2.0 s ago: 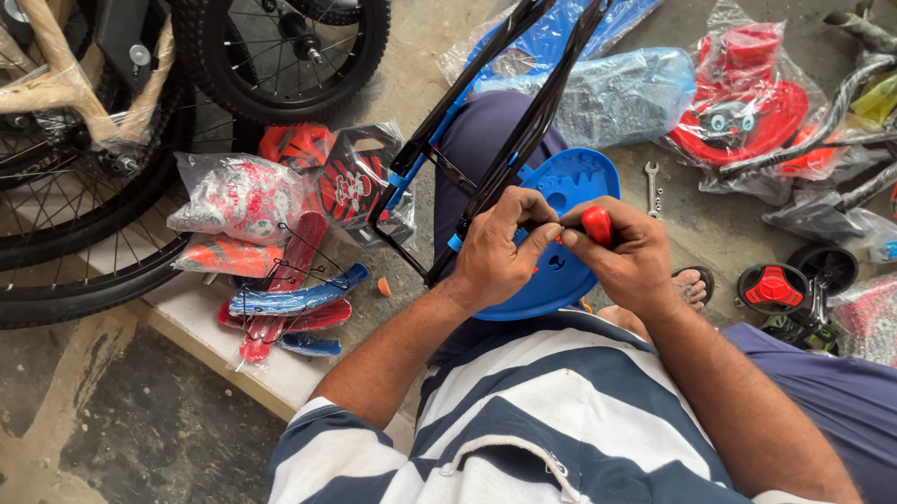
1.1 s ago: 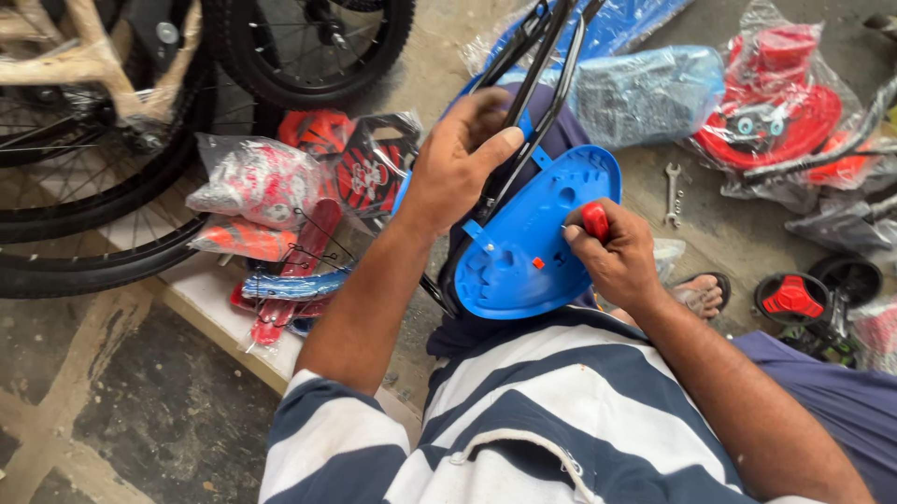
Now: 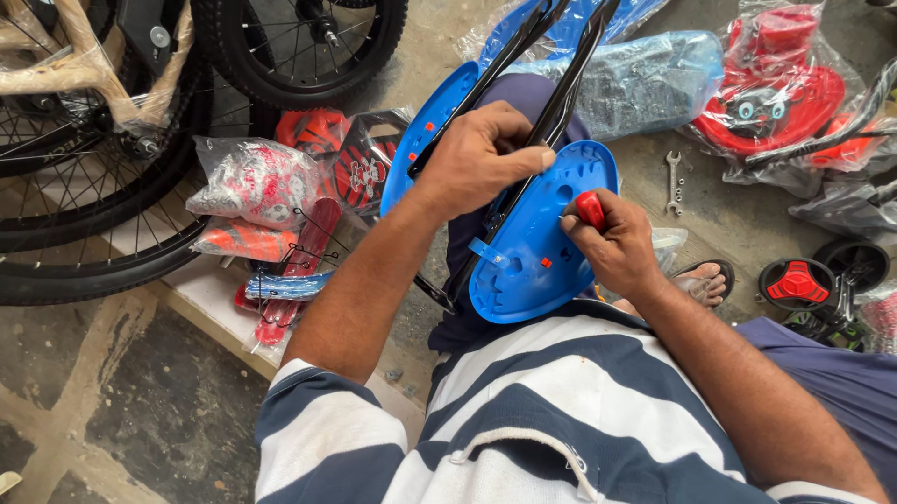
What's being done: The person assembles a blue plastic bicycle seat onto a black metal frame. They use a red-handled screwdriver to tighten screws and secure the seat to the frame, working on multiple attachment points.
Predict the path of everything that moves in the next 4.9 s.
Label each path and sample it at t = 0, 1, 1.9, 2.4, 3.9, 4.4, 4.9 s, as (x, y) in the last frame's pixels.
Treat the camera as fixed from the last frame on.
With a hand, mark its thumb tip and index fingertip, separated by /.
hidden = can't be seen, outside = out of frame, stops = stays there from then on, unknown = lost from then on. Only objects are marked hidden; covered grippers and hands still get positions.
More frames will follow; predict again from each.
black metal frame with blue plastic seat panels: (516, 210) (518, 217) (505, 226) stops
red-handled screwdriver: (587, 210) (602, 172) (583, 159) (581, 159) (609, 190) (600, 193) (596, 197)
left hand: (552, 153)/(537, 152) (555, 172)/(532, 160) (546, 171)/(532, 156) (546, 190)/(532, 158) (521, 165)/(524, 164) stops
right hand: (567, 223)/(573, 223) (584, 192)/(585, 186) (554, 191)/(560, 177) (551, 191)/(565, 177) (595, 204)/(660, 169) (582, 204)/(664, 143) (582, 209)/(640, 159)

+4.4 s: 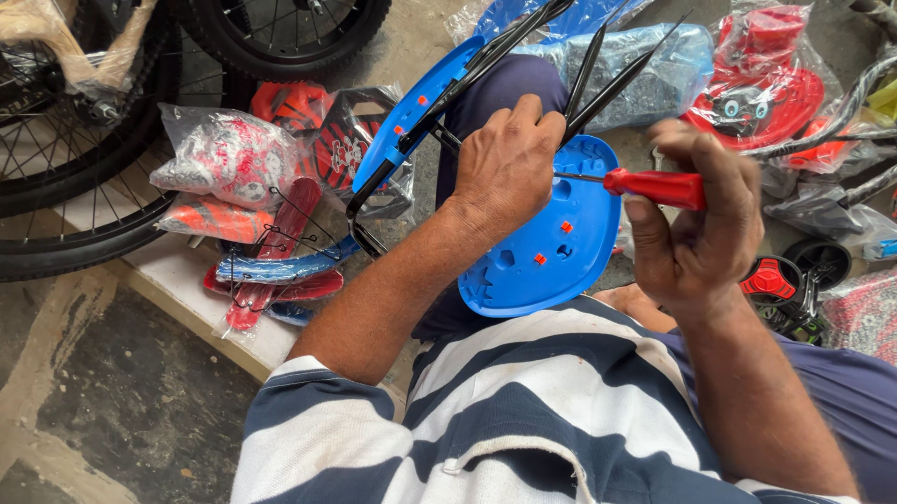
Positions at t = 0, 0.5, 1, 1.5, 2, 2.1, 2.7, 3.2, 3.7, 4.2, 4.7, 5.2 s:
black metal frame with blue plastic seat panels: (519, 207) (517, 209) (519, 207) (567, 208) (573, 213) stops
red-handled screwdriver: (631, 183) (625, 187) (640, 201) (662, 198) (648, 212) (632, 215) (648, 221) (639, 213) (636, 217) (633, 219) (640, 215) (631, 207)
left hand: (534, 147)/(537, 150) (534, 148)/(537, 150) (540, 151)/(542, 152) (573, 165)/(569, 157) (577, 178)/(574, 166) (575, 179)/(571, 167) (573, 184)/(573, 175) (574, 184)/(573, 173) (579, 178)/(578, 168) (571, 176)/(571, 169) (573, 183)/(572, 169) (582, 177)/(577, 170)
right hand: (608, 194)/(709, 131) (606, 199)/(679, 148) (623, 217)/(676, 174) (664, 233)/(693, 218) (654, 261)/(664, 233) (648, 259)/(667, 248) (655, 241)/(663, 214) (658, 240)/(658, 219) (649, 260)/(658, 259) (653, 261)/(666, 255) (656, 244)/(668, 225) (643, 252)/(660, 241)

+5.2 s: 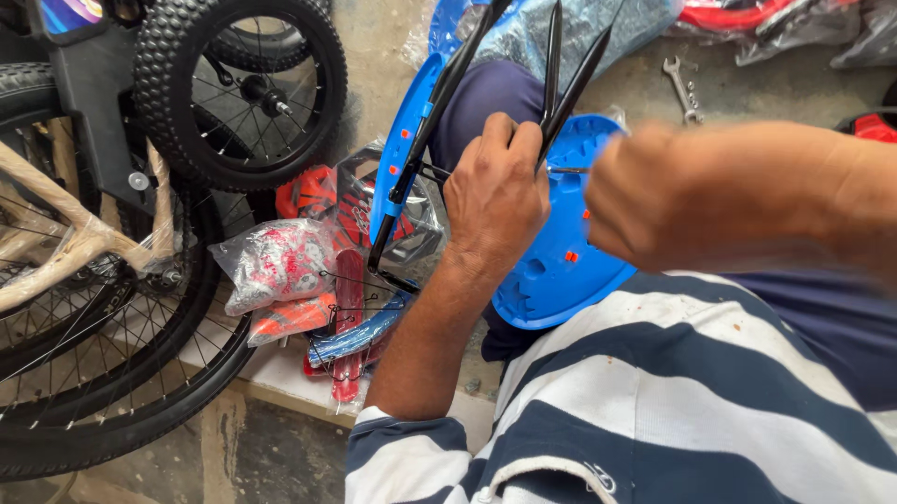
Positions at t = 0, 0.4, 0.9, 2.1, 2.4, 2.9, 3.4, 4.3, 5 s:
black metal frame with blue plastic seat panels: (547, 202) (546, 201) (548, 205) (547, 209) (547, 204) (527, 202) (494, 190) (643, 76) (661, 116)
red-handled screwdriver: (591, 171) (583, 173) (608, 169) hidden hidden (582, 205) (844, 41) (830, 115) (883, 138)
left hand: (540, 158)/(528, 158) (538, 160)/(526, 159) (542, 163)/(530, 159) (544, 168)/(535, 155) (548, 164)/(535, 150) (509, 165)/(482, 154) (376, 170)/(385, 145) outside outside
right hand: (626, 208)/(636, 191) (627, 215)/(629, 200) (643, 201)/(633, 177) (623, 194)/(629, 178) (623, 201)/(629, 187) (665, 206)/(674, 183) (766, 59)/(759, 40) (767, 161)/(751, 51) (825, 158)/(838, 38)

